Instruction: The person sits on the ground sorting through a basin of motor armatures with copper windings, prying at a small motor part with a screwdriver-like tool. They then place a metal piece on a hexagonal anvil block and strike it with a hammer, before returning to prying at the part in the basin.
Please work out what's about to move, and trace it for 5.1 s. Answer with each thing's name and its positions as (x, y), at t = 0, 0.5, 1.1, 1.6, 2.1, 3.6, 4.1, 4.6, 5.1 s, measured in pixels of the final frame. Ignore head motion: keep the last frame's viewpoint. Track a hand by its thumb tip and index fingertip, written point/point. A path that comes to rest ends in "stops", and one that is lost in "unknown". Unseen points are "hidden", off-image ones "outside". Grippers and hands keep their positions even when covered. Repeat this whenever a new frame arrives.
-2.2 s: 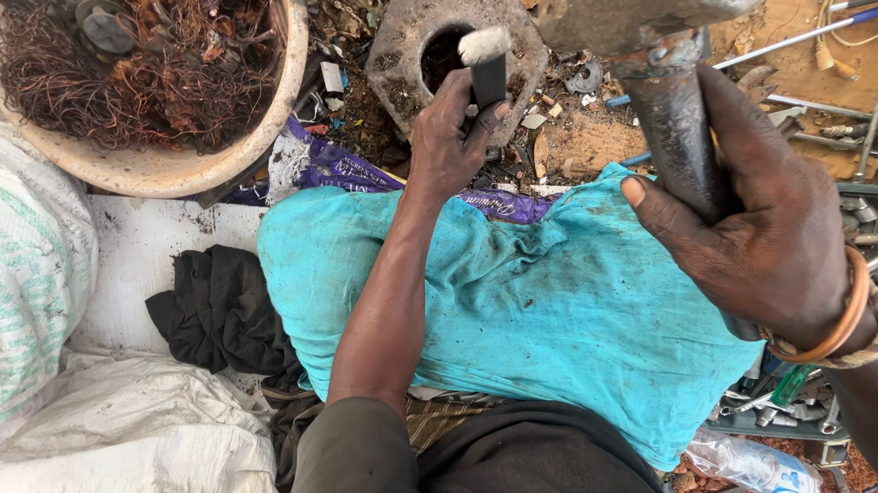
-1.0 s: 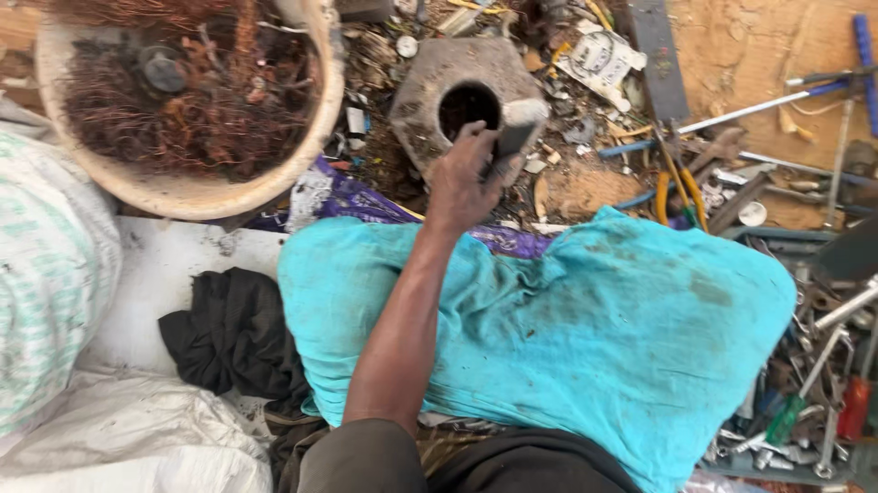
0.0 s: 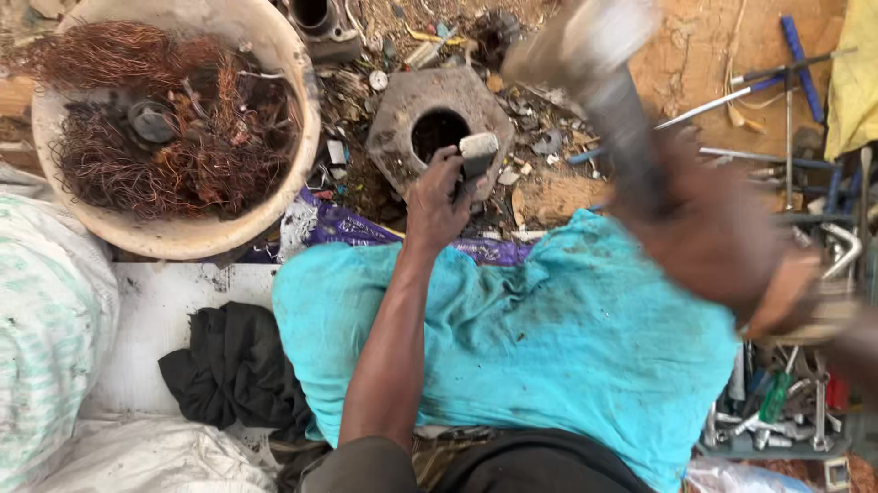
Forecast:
metal-handled hammer: (621, 126) (598, 141) (622, 151) (586, 243) (581, 251) (564, 263) stops
dark flat steel chisel: (475, 166) (474, 178) (465, 167) (354, 168) (360, 170) (354, 200) stops
small grey motor part: hidden hidden hidden (448, 196) (448, 196) (236, 141) (200, 145) (206, 153) (201, 153)
left hand: (482, 176)/(468, 155) (474, 190)/(474, 167) (478, 177)/(469, 158) (370, 184)/(348, 179) (365, 199)/(352, 197) (288, 149)/(226, 97) (251, 147)/(177, 105) (250, 156)/(147, 106) (251, 158)/(154, 107)
right hand: (613, 202)/(630, 179) (610, 207)/(623, 179) (622, 222)/(648, 182) (554, 236)/(559, 224) (563, 249)/(573, 212) (277, 130)/(267, 104) (262, 138)/(244, 112) (272, 123)/(255, 104) (264, 110)/(249, 100)

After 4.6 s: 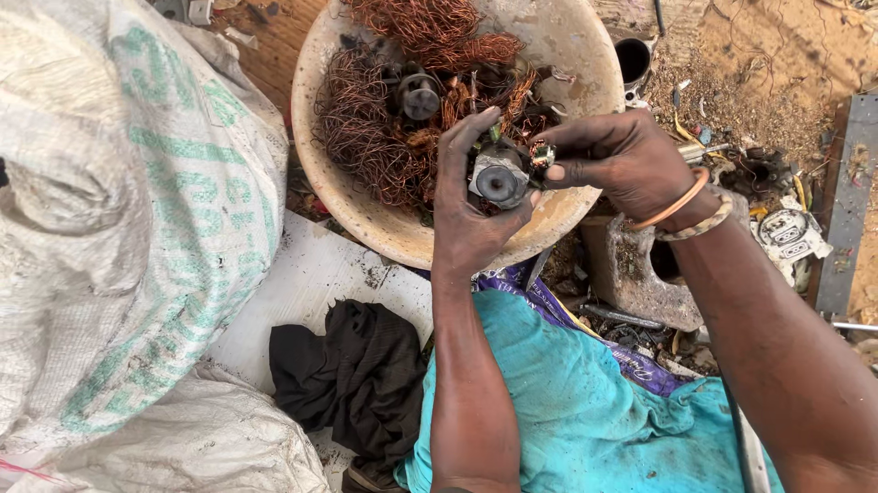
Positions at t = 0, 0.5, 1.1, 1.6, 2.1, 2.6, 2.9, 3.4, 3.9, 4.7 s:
small grey motor part: (502, 179) (496, 176) (467, 168) (370, 156) (358, 171) (424, 164) (452, 175) (450, 175) (444, 175) (460, 174)
green-handled screwdriver: (820, 370) (820, 370) (820, 370) (820, 370) (826, 379) (848, 313) (698, 279) (633, 220) (560, 223) (589, 223)
left hand: (535, 200)/(493, 113) (534, 203)/(491, 114) (519, 183)/(445, 109) (355, 176)/(371, 123) (318, 172)/(346, 127) (400, 180)/(380, 141) (425, 163)/(417, 134) (436, 154)/(432, 138) (427, 158)/(417, 152) (438, 159)/(435, 155)
right hand: (558, 172)/(547, 142) (563, 158)/(549, 138) (598, 142)/(587, 115) (646, 442)/(644, 418) (798, 352)/(817, 356) (821, 317)/(826, 279) (648, 262)/(605, 215) (585, 210)/(529, 172) (535, 210)/(502, 173) (546, 200)/(509, 166)

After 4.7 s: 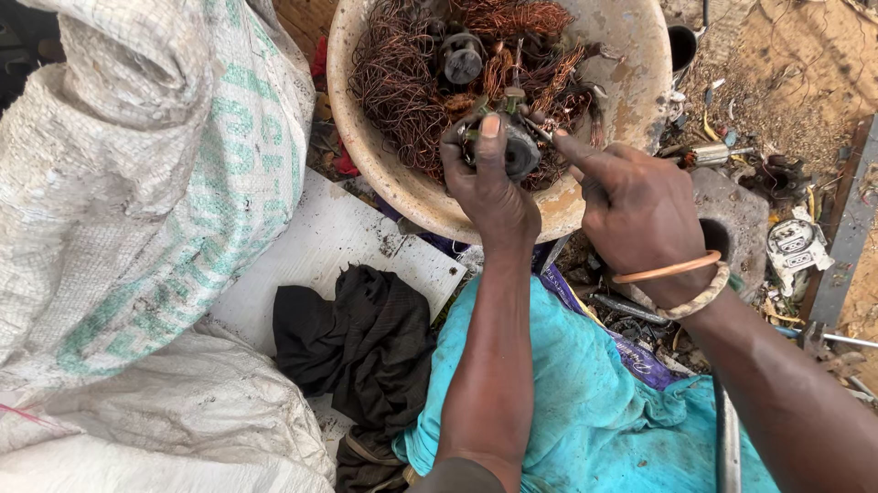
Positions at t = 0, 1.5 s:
green-handled screwdriver: (638, 210) (700, 208)
right hand: (591, 182)/(558, 143) (643, 200)/(589, 157)

